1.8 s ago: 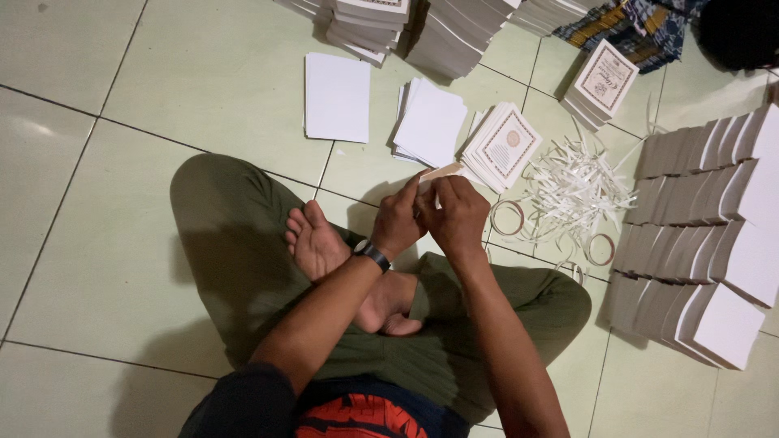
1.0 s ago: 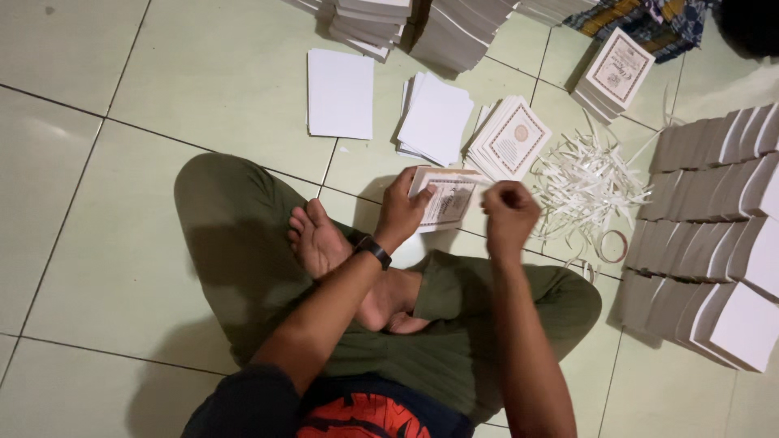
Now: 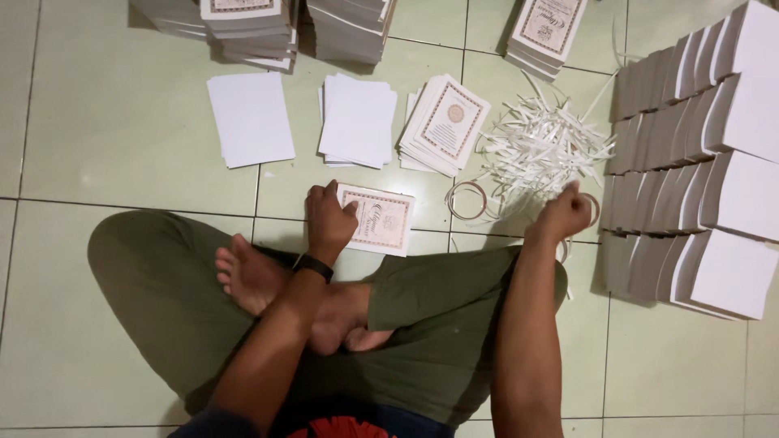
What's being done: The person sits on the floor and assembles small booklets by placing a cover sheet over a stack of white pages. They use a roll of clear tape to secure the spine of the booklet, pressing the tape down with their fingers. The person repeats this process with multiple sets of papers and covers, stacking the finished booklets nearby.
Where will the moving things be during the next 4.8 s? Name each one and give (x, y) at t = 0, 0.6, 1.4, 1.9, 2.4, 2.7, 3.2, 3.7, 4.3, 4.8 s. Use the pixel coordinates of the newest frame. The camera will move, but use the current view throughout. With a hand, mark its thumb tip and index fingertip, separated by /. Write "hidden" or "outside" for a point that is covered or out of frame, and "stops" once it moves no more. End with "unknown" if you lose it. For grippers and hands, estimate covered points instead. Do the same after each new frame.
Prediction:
printed sheet with border and round medallion: (450, 122) (459, 121) (460, 183) (372, 261) (371, 230) (370, 229) (373, 226) stops
left hand: (357, 208)/(337, 187) (356, 221)/(337, 195) (391, 234)/(375, 199) (354, 245)/(345, 232) (340, 215)/(333, 209) (340, 213)/(332, 207) (336, 209)/(330, 203) (334, 206)/(330, 199) stops
right hand: (578, 188)/(565, 201) (452, 150)/(479, 148) (452, 226)/(472, 228) (406, 268)/(420, 249) (403, 232)/(413, 217) (402, 226)/(413, 211) (409, 225)/(414, 217) stops

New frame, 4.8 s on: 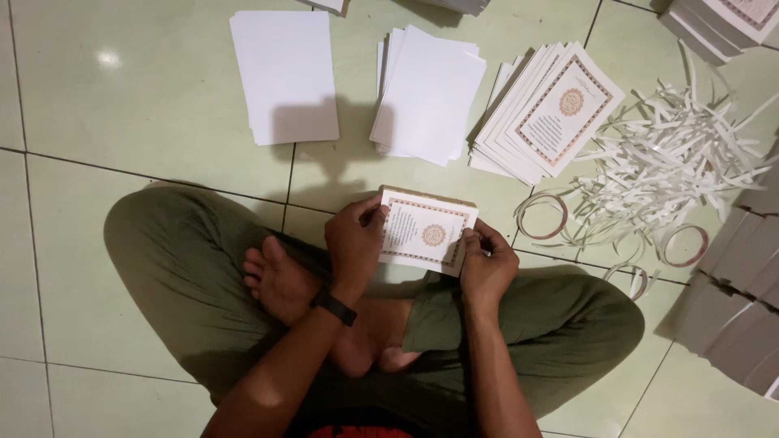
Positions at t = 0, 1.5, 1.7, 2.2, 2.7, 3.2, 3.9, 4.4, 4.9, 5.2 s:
printed sheet with border and round medallion: (427, 231) (427, 233) (427, 234) (426, 235) (421, 241) (417, 255) stops
thin roll of tape: (542, 217) (542, 217) (542, 217) (542, 217) (542, 217) (542, 217) (542, 217) (547, 217) (552, 220) (493, 289)
left hand: (383, 211)/(377, 200) (386, 214)/(381, 203) (385, 212)/(381, 201) (387, 212)/(384, 203) (387, 210)/(375, 197) (413, 217)/(385, 208) (395, 201)/(390, 203) (378, 209)/(381, 215) (413, 258)/(414, 247) (438, 336)/(443, 295)
right hand: (471, 239)/(477, 229) (470, 241)/(474, 230) (472, 239)/(476, 230) (472, 238)/(476, 229) (462, 230)/(481, 224) (430, 217)/(474, 226) (476, 220)/(479, 224) (504, 217)/(506, 215) (542, 268)/(548, 265) (511, 369)/(509, 354)

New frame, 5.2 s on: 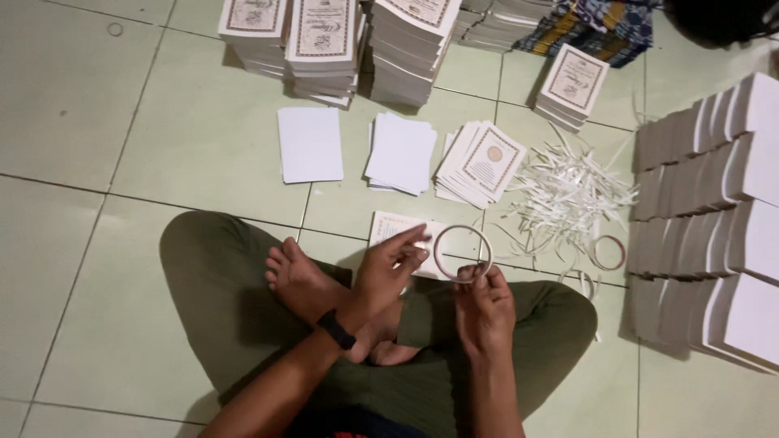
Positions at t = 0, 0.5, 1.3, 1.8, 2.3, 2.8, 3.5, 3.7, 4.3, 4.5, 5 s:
thin roll of tape: (463, 253) (449, 271) (427, 275) (413, 284) (409, 288) (410, 282) (408, 278) (418, 269) (461, 238) (457, 239) (454, 238)
left hand: (424, 261)/(424, 229) (424, 280)/(432, 265) (394, 278)/(405, 252) (385, 273)/(405, 251) (385, 275)/(406, 251) (384, 273)/(399, 253) (399, 286)/(400, 282) (396, 258)/(398, 260) (389, 222)/(388, 222) (380, 217)/(386, 219) (381, 221)/(382, 220)
right hand: (481, 282)/(478, 278) (456, 295)/(455, 282) (434, 303)/(433, 290) (437, 313)/(435, 298) (428, 316)/(432, 299) (424, 312)/(427, 300) (413, 304)/(426, 279) (429, 270)/(428, 261) (452, 232)/(456, 232) (448, 232)/(453, 233) (447, 228)/(452, 230)

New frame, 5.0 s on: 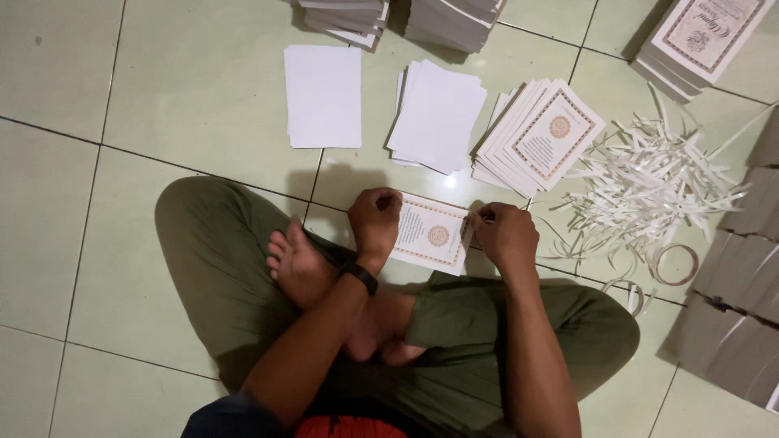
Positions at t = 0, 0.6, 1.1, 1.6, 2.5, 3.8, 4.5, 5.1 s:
thin roll of tape: (483, 226) (484, 225) (484, 225) (483, 224) (481, 223) (493, 243) (488, 244) (489, 252)
left hand: (397, 203)/(399, 202) (395, 201)/(399, 202) (396, 201)/(398, 202) (397, 203)/(398, 205) (442, 222)/(387, 194) (448, 235)/(458, 210) (462, 246)/(474, 228) (463, 269)/(477, 243)
right hand: (475, 224)/(481, 224) (473, 224)/(480, 224) (473, 225)/(480, 225) (475, 225)/(481, 225) (473, 226)/(483, 225) (481, 225)/(482, 218) (481, 231)/(483, 221) (511, 248)/(509, 245)

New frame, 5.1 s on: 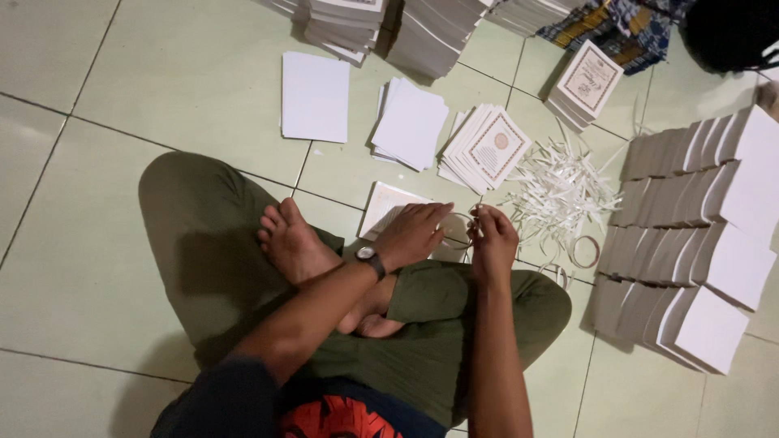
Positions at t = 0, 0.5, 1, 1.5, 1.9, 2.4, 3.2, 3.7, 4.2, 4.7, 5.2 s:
thin roll of tape: (458, 231) (440, 245) (437, 248) (496, 204) stops
white tape backing strip: hidden hidden hidden hidden hidden hidden hidden hidden (389, 187) (383, 189) (573, 203)
left hand: (444, 235)/(454, 213) (429, 232)/(448, 225) (431, 234)/(449, 225) (390, 204)/(380, 194) (380, 203)/(384, 193) (379, 203)/(383, 194) (381, 205)/(385, 197) (381, 205)/(388, 200) (375, 209)/(383, 194) (376, 208)/(383, 195) (382, 177)/(389, 153)
right hand: (482, 215)/(479, 215) (468, 235)/(458, 231) (451, 245)/(466, 210) (465, 213)/(482, 193) (392, 189)/(390, 187) (389, 187)/(397, 191) (385, 196)/(394, 191) (388, 195)/(392, 190) (408, 191)/(408, 185) (396, 185)/(394, 182) (589, 208)/(590, 214)

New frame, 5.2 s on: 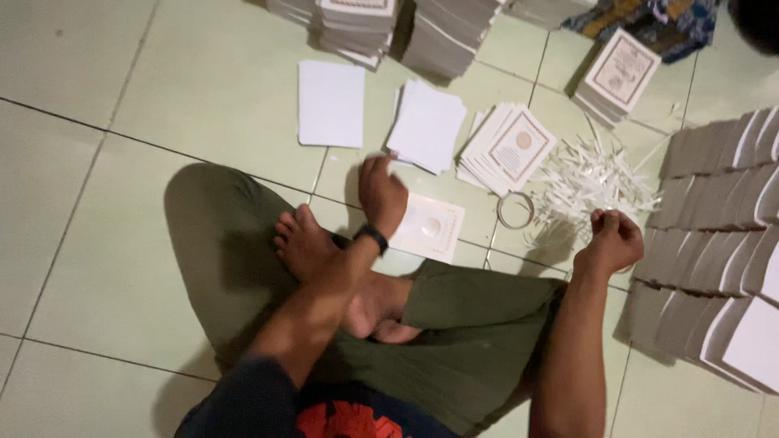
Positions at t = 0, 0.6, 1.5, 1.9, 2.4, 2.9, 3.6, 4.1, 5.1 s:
folded white sheet with gold ornate inside: (427, 125) (426, 127) (404, 223) (410, 222) (440, 264) (410, 284) (421, 237) stops
left hand: (391, 186)/(398, 161) (410, 168)/(420, 157) (370, 213)/(371, 198) (366, 206)/(376, 195) (322, 199)/(392, 216) (398, 249)/(404, 205) (397, 208)/(390, 202) (399, 204)/(392, 196) (398, 200)/(391, 194)
right hand: (614, 217)/(615, 223) (612, 222)/(626, 224) (464, 276)/(492, 250) (470, 286)/(498, 262) (475, 285)/(502, 275) (456, 275)/(468, 250) (461, 232)/(466, 227) stops

